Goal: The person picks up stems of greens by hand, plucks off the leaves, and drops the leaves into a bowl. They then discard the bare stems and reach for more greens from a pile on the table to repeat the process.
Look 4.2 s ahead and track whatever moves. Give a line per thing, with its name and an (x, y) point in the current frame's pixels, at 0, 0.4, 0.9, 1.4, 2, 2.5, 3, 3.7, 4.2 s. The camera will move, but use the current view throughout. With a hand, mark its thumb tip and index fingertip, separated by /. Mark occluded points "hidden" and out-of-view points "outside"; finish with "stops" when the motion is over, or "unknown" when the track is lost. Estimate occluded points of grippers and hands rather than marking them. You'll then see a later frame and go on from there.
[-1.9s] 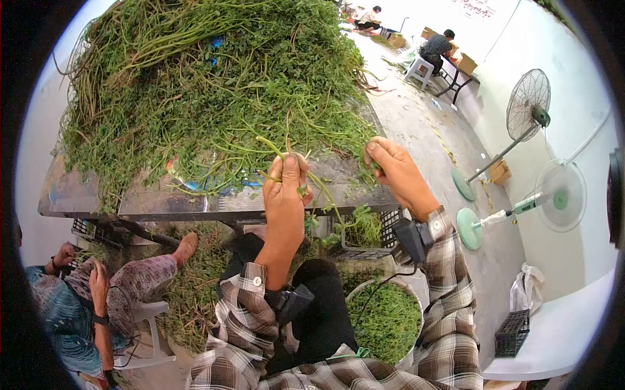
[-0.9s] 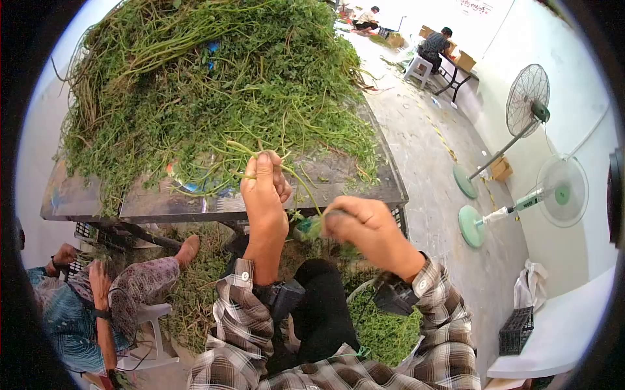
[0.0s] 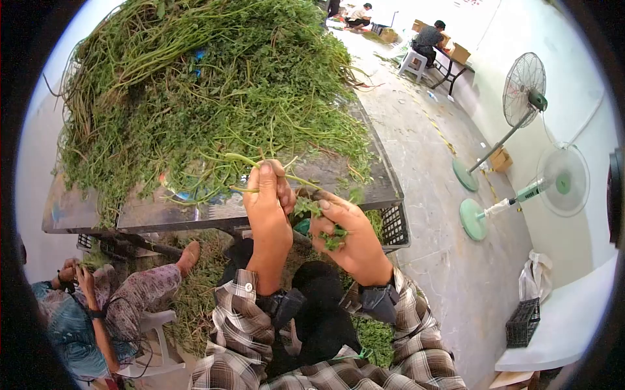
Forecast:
thin curved green stem: (285, 176) (294, 195) (287, 191) (296, 193) (295, 199) (292, 199) (294, 200) (282, 206) (286, 207)
left hand: (265, 163)/(280, 172) (269, 164)/(282, 176) (260, 154)/(264, 158) (275, 157)/(281, 162) (269, 159)/(278, 162) stops
right hand: (324, 202)/(308, 192) (312, 212)/(302, 211) (440, 308)/(436, 306) (431, 321)/(435, 315) (457, 272)/(450, 272) (443, 304)/(437, 304) (433, 304)/(428, 303) (402, 324)/(409, 319) (427, 324)/(424, 324)

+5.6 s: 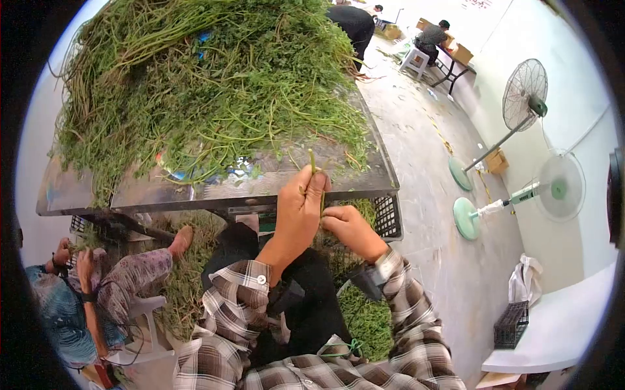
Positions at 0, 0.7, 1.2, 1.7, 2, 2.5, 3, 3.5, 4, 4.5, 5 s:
thin curved green stem: (321, 195) (355, 214) (384, 221) (369, 225) (370, 227) (443, 194) hidden hidden hidden hidden hidden
small leafy sprig: hidden hidden hidden hidden hidden hidden hidden (287, 119) (325, 50) (313, 82) (326, 103)
left hand: (323, 172)/(325, 185) (352, 188)/(358, 205) (375, 226)/(373, 241) (364, 243)/(365, 245) (367, 239)/(366, 241) (362, 228)/(361, 237) (330, 186)/(331, 170) (277, 156)/(286, 149) (278, 156)/(287, 148) (283, 157)/(293, 150) (283, 152)/(290, 144)
right hand: (326, 219)/(330, 221) (393, 263)/(388, 257) (391, 198)/(376, 204) (366, 235)/(362, 224) (364, 236)/(361, 230) (448, 179)/(446, 177) (374, 139)/(370, 130) (285, 133)/(289, 121) (325, 56)/(313, 57) (344, 69)/(333, 77) (349, 91)/(339, 97)

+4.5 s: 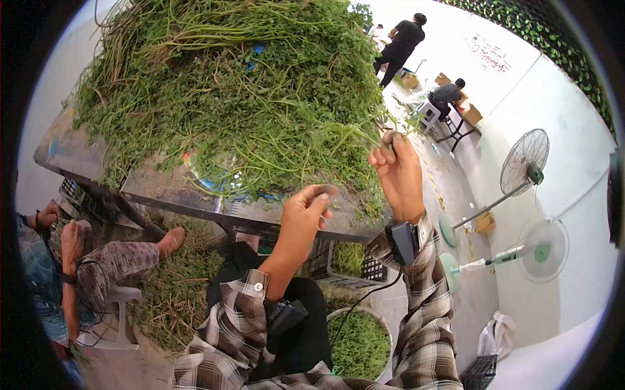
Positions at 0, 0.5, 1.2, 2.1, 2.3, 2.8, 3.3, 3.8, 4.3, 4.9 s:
small leafy sprig: (369, 138) (376, 161) (368, 167) (338, 206) (339, 211) (341, 192) (341, 192) (345, 190) (345, 193) (352, 185)
left hand: (327, 198)/(335, 193) (328, 193)/(332, 186) (332, 197)/(338, 191) (315, 189)/(326, 196) (323, 192)/(329, 198) (322, 194)/(332, 199) (332, 196)/(341, 197) (343, 209)/(347, 216) (341, 210)/(346, 222) (347, 213)/(342, 230)
right hand: (398, 136)/(387, 139) (398, 156)/(388, 158) (396, 161)/(387, 165) (360, 203)/(348, 201) (361, 204)/(352, 198) (376, 190)/(367, 186) (351, 194)/(343, 200) (351, 185)/(353, 195) (363, 195)/(357, 203) (347, 193)/(345, 203)

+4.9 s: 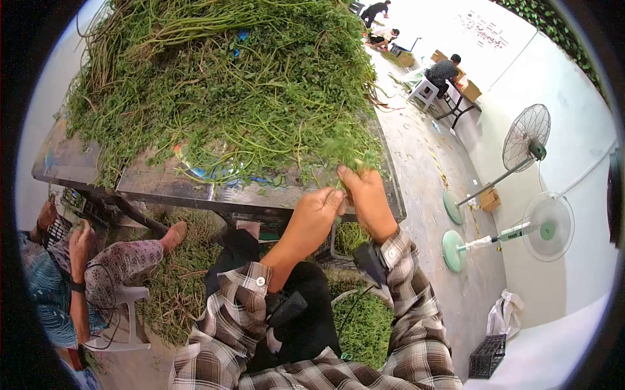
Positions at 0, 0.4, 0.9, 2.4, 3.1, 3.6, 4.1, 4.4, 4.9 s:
small leafy sprig: (345, 161) (407, 148) (427, 247) hidden hidden hidden hidden hidden hidden
bunch of long green stems: (207, 26) (207, 26) (207, 26) (207, 26) (207, 26) (207, 26) (224, 18) (227, 29) (229, 31)
left hand: (341, 191)/(337, 209) (336, 188)/(334, 208) (336, 189)/(345, 191) (298, 165)/(312, 182) (319, 186)/(310, 164) (269, 118)/(266, 92) (208, 36)/(204, 14) (199, 42)/(205, 28) (186, 51)/(183, 41)
right hand: (340, 170)/(339, 181) (401, 159)/(401, 167) (420, 251)/(417, 259) (416, 254)/(402, 262) (371, 191)/(372, 197) (357, 188)/(363, 199) stops

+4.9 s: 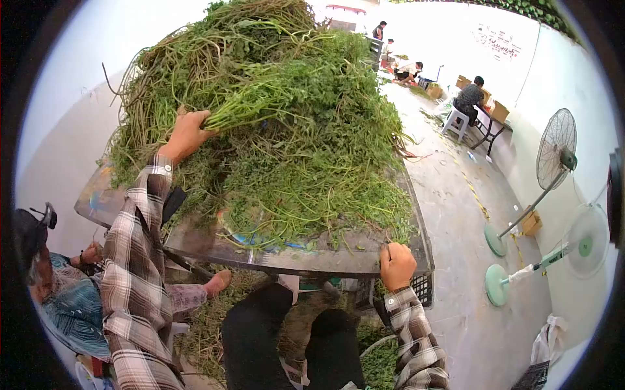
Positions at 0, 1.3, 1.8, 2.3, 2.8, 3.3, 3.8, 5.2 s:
bunch of long green stems: (252, 105) (301, 201) (306, 200) (295, 202) (281, 208) (275, 209) (271, 214) (293, 212)
left hand: (216, 130)/(211, 120) (273, 210)/(276, 190) (267, 206)/(268, 195) (255, 197)/(255, 195) (247, 206)/(248, 199) (236, 212)/(237, 203) (238, 210)/(237, 210) (237, 204)/(235, 200)

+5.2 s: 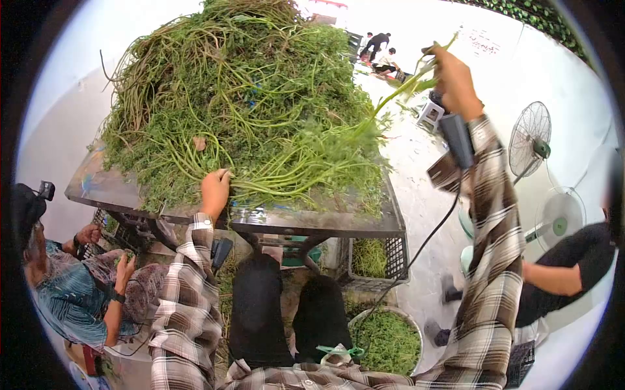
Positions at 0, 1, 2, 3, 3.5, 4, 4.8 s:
bunch of long green stems: (278, 178) (286, 186) (293, 206) stops
thick branching leafy stem: (386, 102) (497, 187) (357, 245) (309, 244) (295, 247) (288, 249) (288, 249)
left hand: (229, 172)/(227, 170) (235, 173)/(230, 156) (360, 241)/(362, 234) (318, 239)/(324, 235) (308, 236)/(312, 243) (287, 226)/(291, 244) (292, 233)/(296, 250)
right hand: (434, 48)/(425, 52) (557, 128)/(541, 129) (379, 239)/(361, 250) (315, 264)/(311, 258) (319, 276)/(322, 284) (330, 303)/(331, 317) (302, 288)/(305, 282)

